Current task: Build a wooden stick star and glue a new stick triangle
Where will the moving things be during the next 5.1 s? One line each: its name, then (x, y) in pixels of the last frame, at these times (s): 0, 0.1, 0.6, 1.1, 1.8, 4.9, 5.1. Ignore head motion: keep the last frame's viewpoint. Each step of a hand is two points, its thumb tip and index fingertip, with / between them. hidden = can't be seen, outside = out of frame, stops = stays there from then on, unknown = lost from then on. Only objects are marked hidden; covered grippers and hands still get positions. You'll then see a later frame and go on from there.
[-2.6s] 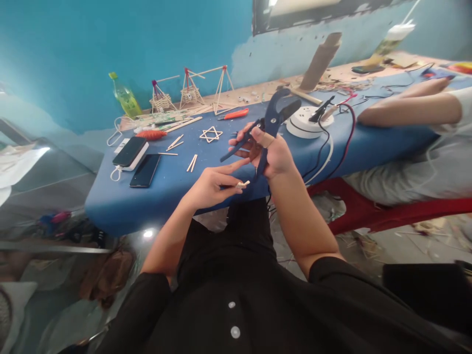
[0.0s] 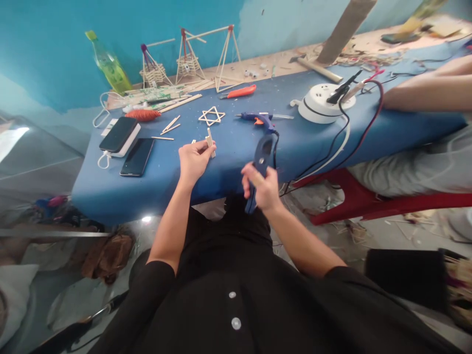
blue pipe cutter: (261, 163) (244, 196) (229, 230) (221, 234) (236, 138) (158, 60) (153, 65)
bunch of short wooden sticks: (210, 143) (211, 141) (214, 140) (214, 139) (213, 139) (146, 73) (144, 79)
left hand: (214, 145)/(216, 146) (214, 145)/(215, 147) (216, 147)/(219, 147) (214, 149)/(219, 147) (213, 148)/(217, 155) (150, 91)/(156, 90) (149, 93)/(154, 92)
right hand: (243, 163)/(243, 172) (229, 197)/(231, 202) (221, 247)/(219, 244) (214, 258)/(213, 243) (243, 159)/(249, 137) (162, 61)/(173, 47) (168, 92)/(175, 68)

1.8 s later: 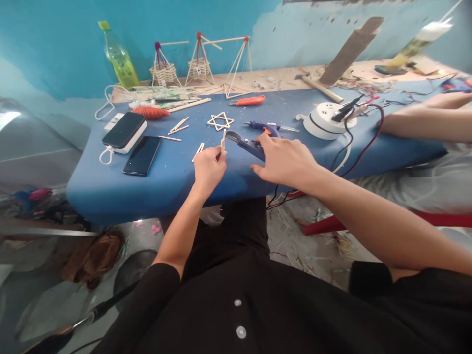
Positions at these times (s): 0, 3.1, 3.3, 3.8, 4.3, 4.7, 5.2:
blue pipe cutter: (246, 145) (176, 58) (170, 63) (158, 70) (163, 51) (202, 26) (210, 61)
bunch of short wooden sticks: (223, 144) (163, 74) (161, 80) (155, 88) (163, 94) (185, 91) (195, 110)
left hand: (222, 153)/(225, 160) (164, 88)/(169, 88) (162, 91)/(167, 89) (154, 93)/(159, 95) (173, 93)/(167, 98) (195, 89)/(188, 94) (202, 110)/(199, 110)
right hand: (252, 166)/(258, 145) (179, 60)/(193, 48) (181, 91)/(192, 69) (181, 79)/(180, 70) (173, 73)/(181, 58) (180, 55)/(185, 64) (191, 95)/(199, 91)

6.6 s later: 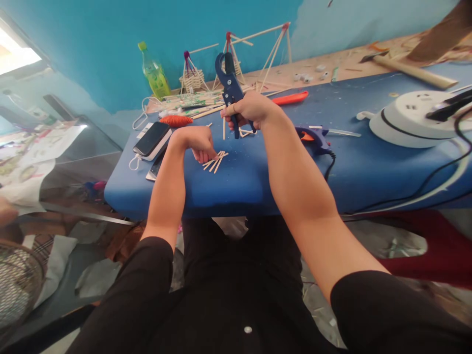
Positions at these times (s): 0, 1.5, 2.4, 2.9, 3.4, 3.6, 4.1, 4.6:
blue pipe cutter: (231, 87) (280, 43) (283, 44) (280, 42) (280, 41) (298, 30) (303, 30) (272, 42)
bunch of short wooden sticks: (212, 161) (210, 165) (218, 161) (204, 133) (205, 131) stops
pair of short wooden sticks: (217, 163) (217, 163) (220, 159) (205, 133) stops
long wooden stick: (203, 113) (203, 113) (203, 113) (203, 113) (203, 113) (203, 113) (243, 77) (233, 70)
left hand: (218, 161)/(210, 161) (211, 116)/(212, 108) (224, 166)/(217, 152) (200, 142)/(205, 138) unknown
right hand: (220, 116)/(225, 116) (244, 66)/(249, 73) (246, 59)/(253, 67) (240, 58)/(247, 73) (242, 59)/(248, 70) (255, 47)/(259, 61) (259, 37)/(262, 62) (238, 74)/(245, 75)

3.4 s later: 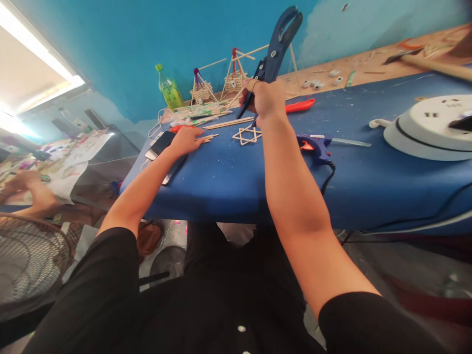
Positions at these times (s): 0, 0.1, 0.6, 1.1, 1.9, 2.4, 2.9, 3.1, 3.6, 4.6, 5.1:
blue pipe cutter: (274, 57) (290, 46) (295, 45) (266, 58) (206, 121) (209, 119) (225, 93) (244, 121) (235, 139) (229, 146) (227, 159)
long wooden stick: (226, 123) (226, 123) (242, 88) (223, 81) (156, 140) (164, 141) (166, 143) (170, 148) (180, 151) (171, 156) (179, 173)
right hand: (239, 75)/(246, 84) (250, 64)/(254, 76) (253, 56)/(258, 75) (236, 88)/(243, 88) (204, 149)/(211, 139) (205, 150)/(208, 138) (223, 123)/(223, 111) (258, 130)/(246, 121) (243, 144)/(233, 135) (234, 157)/(242, 154) (236, 172)/(246, 170)

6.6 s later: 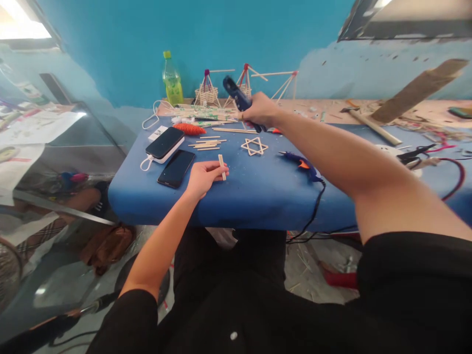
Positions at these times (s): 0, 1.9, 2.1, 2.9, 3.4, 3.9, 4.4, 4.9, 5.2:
blue pipe cutter: (240, 99) (240, 158) (237, 158) (232, 155) (239, 98) (263, 114) (293, 111) (303, 107) (299, 107)
long wooden stick: (222, 167) (220, 159) (223, 160) (223, 158) (220, 157) hidden hidden hidden hidden
long wooden stick: (234, 130) (234, 130) (234, 130) (234, 130) (234, 130) (234, 130) (234, 130) (247, 127) (248, 124)
left hand: (231, 167)/(227, 166) (219, 166)/(224, 167) (220, 167)/(224, 170) (221, 166)/(222, 171) (220, 164)/(221, 168) (212, 149)/(213, 151) (221, 128)/(224, 128) (231, 127)/(231, 125) (227, 131)/(229, 130)
right hand: (240, 120)/(242, 121) (245, 174)/(253, 168) (243, 174)/(250, 167) (246, 173)/(249, 168) (251, 126)/(258, 128) (252, 127)/(248, 130) (276, 120)/(266, 118) (281, 117)/(279, 122) (278, 121)/(278, 122)

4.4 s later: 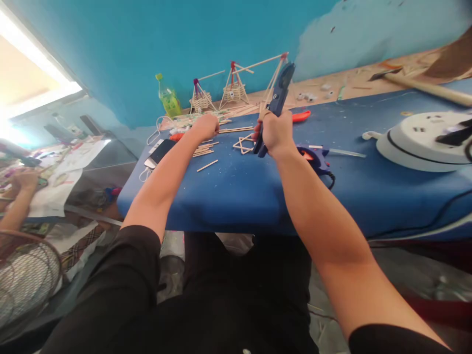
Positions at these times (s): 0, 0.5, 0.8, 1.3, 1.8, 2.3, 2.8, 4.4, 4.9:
blue pipe cutter: (276, 100) (283, 94) (276, 96) (236, 119) (223, 134) (215, 151) (222, 135) (221, 160) (222, 150)
long wooden stick: (235, 130) (237, 126) (234, 123) (217, 135) (212, 156) (210, 164) (203, 148) (215, 141) (216, 135)
left hand: (212, 132)/(215, 131) (224, 129)/(224, 127) (219, 134)/(220, 132) (218, 151)/(217, 152) (222, 176)/(222, 169) (221, 182)/(222, 177) (218, 166)/(216, 175) (215, 167)/(219, 170) (215, 164)/(219, 167)
right hand: (258, 114)/(250, 114) (261, 110)/(260, 116) (257, 115)/(257, 117) (214, 135)/(222, 135) (206, 157)/(215, 155) (212, 173)/(213, 171) (219, 154)/(219, 152) (237, 182)/(236, 169) (237, 159)/(237, 157)

